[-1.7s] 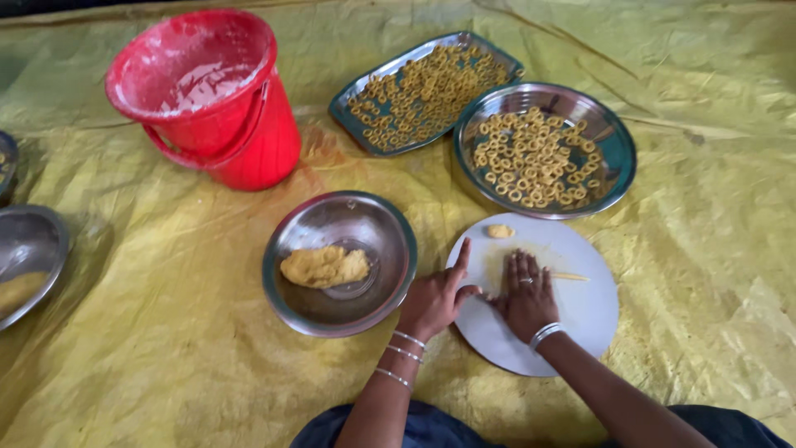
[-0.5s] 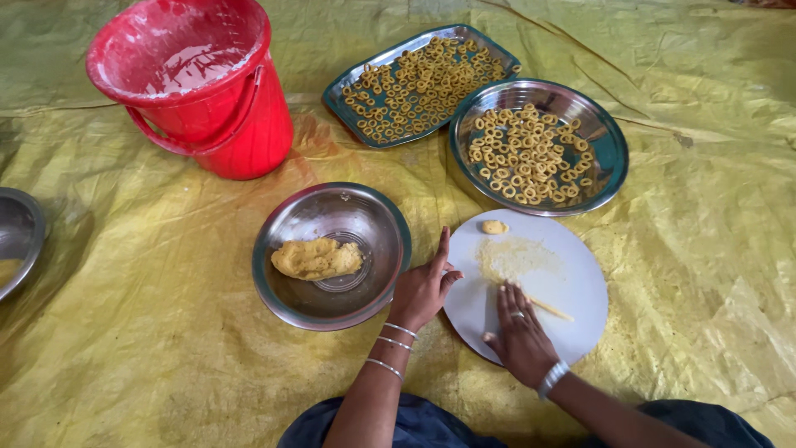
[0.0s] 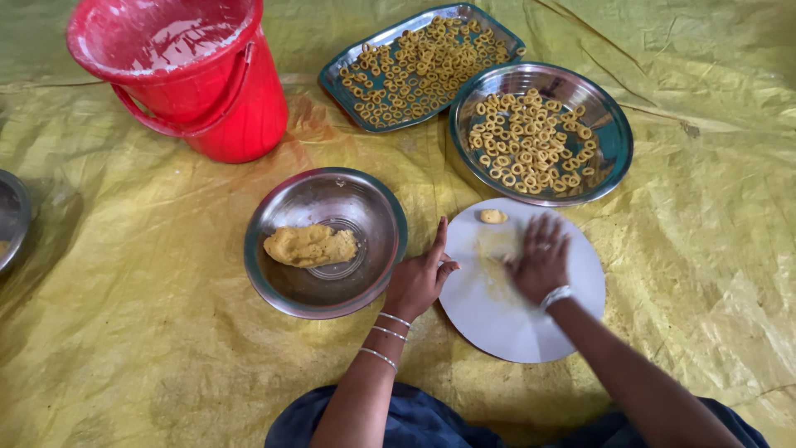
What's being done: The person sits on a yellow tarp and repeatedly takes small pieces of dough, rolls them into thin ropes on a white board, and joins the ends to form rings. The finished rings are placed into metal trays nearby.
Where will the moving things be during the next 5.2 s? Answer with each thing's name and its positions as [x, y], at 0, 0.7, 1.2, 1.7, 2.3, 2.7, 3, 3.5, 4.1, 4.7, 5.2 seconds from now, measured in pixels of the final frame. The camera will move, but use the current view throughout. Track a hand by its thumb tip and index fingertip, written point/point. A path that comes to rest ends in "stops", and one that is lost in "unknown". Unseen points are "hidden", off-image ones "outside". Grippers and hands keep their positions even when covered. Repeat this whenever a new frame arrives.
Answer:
thin yellow dough rope: [527, 265] [501, 286] [509, 297] [510, 297] [494, 292] [513, 261] [481, 298] [513, 260] [506, 279] [539, 284] [539, 284]
left hand: [459, 265]/[441, 218] [458, 268]/[439, 221] [459, 264]/[442, 217] [461, 267]/[444, 220] [460, 264]/[441, 218] [460, 265]/[441, 218] [459, 262]/[441, 215] [459, 265]/[440, 218] [452, 265]/[434, 218] [522, 341]/[510, 340] outside
right hand: [504, 256]/[535, 218] [491, 290]/[515, 245] [495, 308]/[520, 260] [479, 313]/[499, 256] [479, 314]/[494, 260] [505, 244]/[537, 204] [471, 329]/[483, 276] [530, 264]/[550, 225] [511, 308]/[521, 253] unknown

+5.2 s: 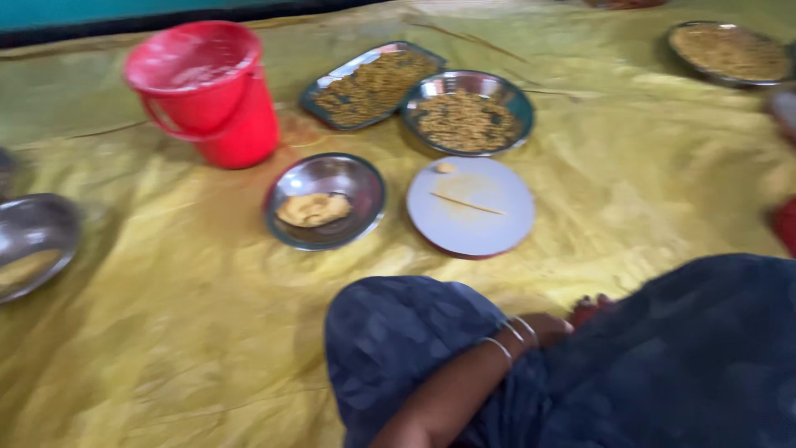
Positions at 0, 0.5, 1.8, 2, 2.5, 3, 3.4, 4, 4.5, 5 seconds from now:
thin yellow dough rope: [466, 204] [466, 204] [466, 204] [466, 204] [451, 198] stops
left hand: [576, 346]/[578, 345] [521, 298]/[509, 290] [485, 293]/[479, 293] [462, 255]/[458, 256] [416, 204]/[418, 201] [500, 243]/[502, 244] [529, 288]/[525, 287] [501, 272]/[494, 269] [578, 279]/[571, 278] [578, 144]/[576, 146]
right hand: [745, 316]/[729, 301] [598, 304]/[583, 304] [656, 161]/[642, 151] [575, 185]/[561, 179] [441, 204]/[438, 191] [476, 152]/[476, 139] [550, 129]/[549, 109] [699, 161]/[697, 149] [733, 131]/[739, 120] [777, 165]/[786, 157]

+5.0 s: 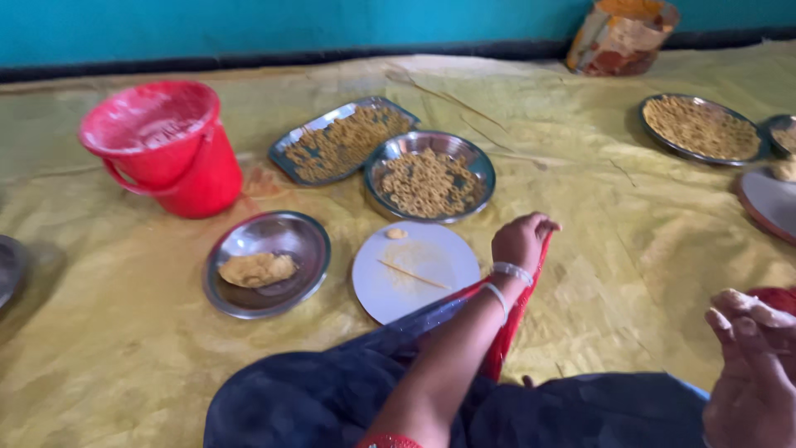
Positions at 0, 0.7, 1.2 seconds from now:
left hand: [552, 241]/[551, 242] [508, 389]/[504, 388] [558, 396]/[549, 391]
right hand: [750, 328]/[759, 322] [627, 324]/[629, 317] [655, 337]/[664, 329]

